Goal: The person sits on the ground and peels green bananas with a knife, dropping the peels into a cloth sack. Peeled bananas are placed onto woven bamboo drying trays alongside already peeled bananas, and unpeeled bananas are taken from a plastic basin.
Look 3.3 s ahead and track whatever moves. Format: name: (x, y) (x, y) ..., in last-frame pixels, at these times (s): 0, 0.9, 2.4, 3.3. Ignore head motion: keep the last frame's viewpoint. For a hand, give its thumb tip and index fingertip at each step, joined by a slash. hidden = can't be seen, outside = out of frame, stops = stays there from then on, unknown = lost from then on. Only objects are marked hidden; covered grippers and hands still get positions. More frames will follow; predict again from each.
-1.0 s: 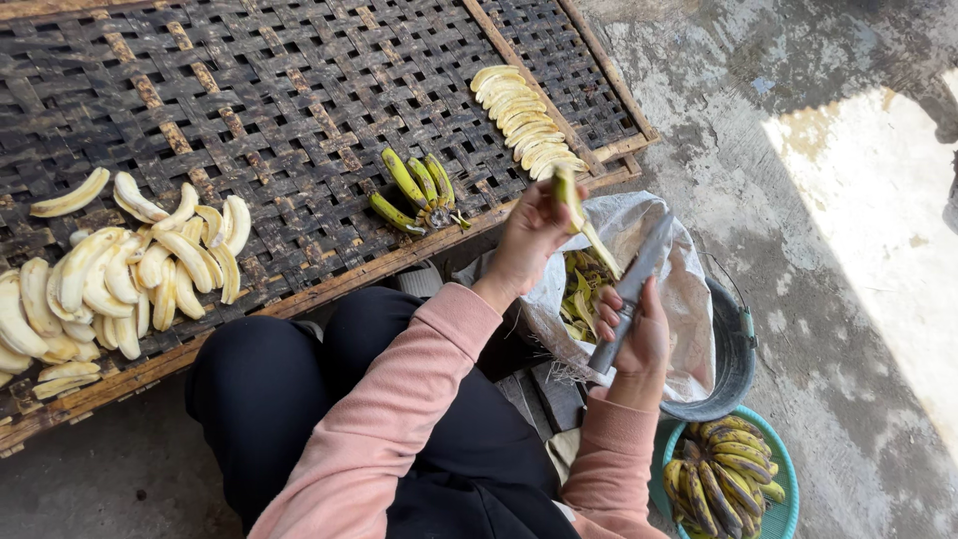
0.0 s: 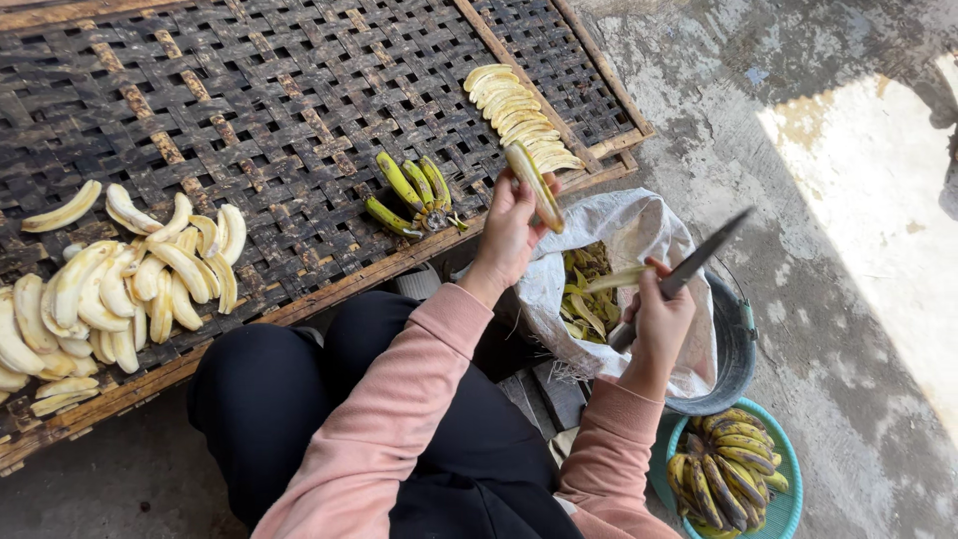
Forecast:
kitchen knife: (681, 275) (692, 280) (458, 237) (383, 187)
small banana: (534, 186) (525, 197) (447, 192) (403, 205)
banana peel: (617, 279) (637, 256) hidden hidden
left hand: (529, 186)/(536, 166) (494, 182)/(504, 174) (404, 135)/(428, 129) (381, 168)/(392, 164)
right hand: (646, 264)/(647, 254) (684, 260)/(672, 262) (473, 259)/(471, 215) (418, 225)/(405, 186)

